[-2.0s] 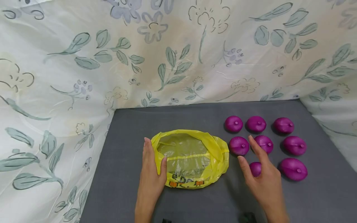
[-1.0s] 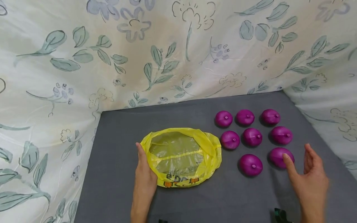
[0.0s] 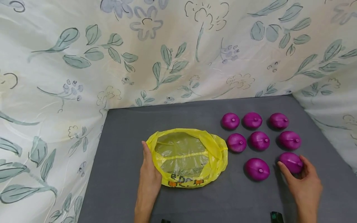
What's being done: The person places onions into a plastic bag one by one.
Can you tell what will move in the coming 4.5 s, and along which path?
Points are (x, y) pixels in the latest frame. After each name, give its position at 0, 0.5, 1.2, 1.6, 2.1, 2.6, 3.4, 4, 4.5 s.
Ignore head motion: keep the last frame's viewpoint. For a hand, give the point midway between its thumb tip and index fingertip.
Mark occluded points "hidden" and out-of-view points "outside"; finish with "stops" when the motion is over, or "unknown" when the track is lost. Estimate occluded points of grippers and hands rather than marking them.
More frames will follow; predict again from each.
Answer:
purple onion: (291, 163) (294, 157) (256, 140) (224, 134) (189, 137) (173, 143) (167, 143) (164, 143) (163, 144)
right hand: (295, 159) (298, 155) (258, 141) (225, 136) (189, 138) (171, 144) (164, 143) stops

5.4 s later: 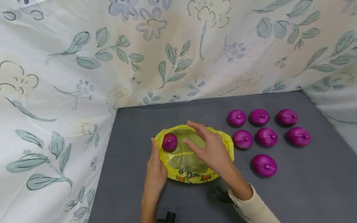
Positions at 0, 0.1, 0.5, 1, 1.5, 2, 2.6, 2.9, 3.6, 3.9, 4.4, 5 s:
purple onion: (298, 137) (298, 137) (298, 137) (298, 137) (298, 137) (298, 137) (298, 137) (299, 136) (301, 137) (304, 139) (312, 131) (293, 121)
right hand: (187, 134) (193, 130) (232, 114) (313, 100) (344, 109) (325, 123) (310, 132) (306, 134) (307, 136) (310, 138) (318, 130) (298, 120)

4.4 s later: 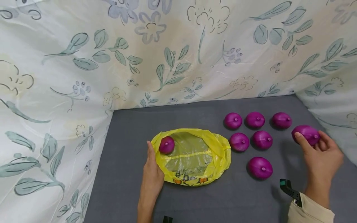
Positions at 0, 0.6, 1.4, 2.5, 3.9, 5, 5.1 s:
purple onion: (306, 135) (288, 125) (239, 120) (193, 134) (182, 140) stops
right hand: (310, 133) (292, 123) (243, 119) (196, 134) (181, 139) (185, 138) (187, 137)

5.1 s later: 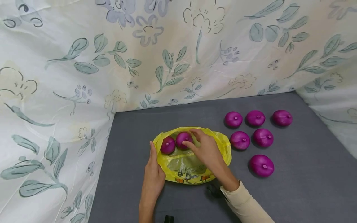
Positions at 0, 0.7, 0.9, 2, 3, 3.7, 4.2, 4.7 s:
right hand: (187, 137) (222, 125) (232, 123) (288, 142) (304, 117) (291, 108) (287, 113) (288, 114)

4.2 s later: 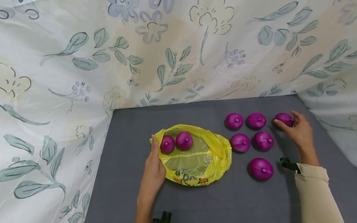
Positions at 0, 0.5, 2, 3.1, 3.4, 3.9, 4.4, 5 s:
purple onion: (284, 120) (286, 120) (245, 121) (203, 136) (201, 138) (200, 140) (201, 142) (202, 143)
right hand: (289, 116) (290, 116) (249, 122) (205, 136) (201, 138) (200, 139) (201, 139) (218, 134)

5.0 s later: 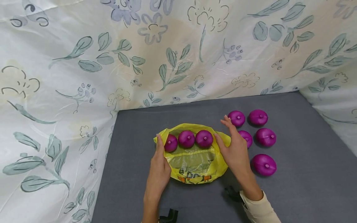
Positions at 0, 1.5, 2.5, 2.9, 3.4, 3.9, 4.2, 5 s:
purple onion: (264, 165) (264, 165) (264, 165) (264, 165) (261, 163) (261, 162) (263, 159) (249, 145)
right hand: (219, 128) (338, 142) (272, 158) (265, 158) (262, 158) (262, 158) (264, 156) (249, 145)

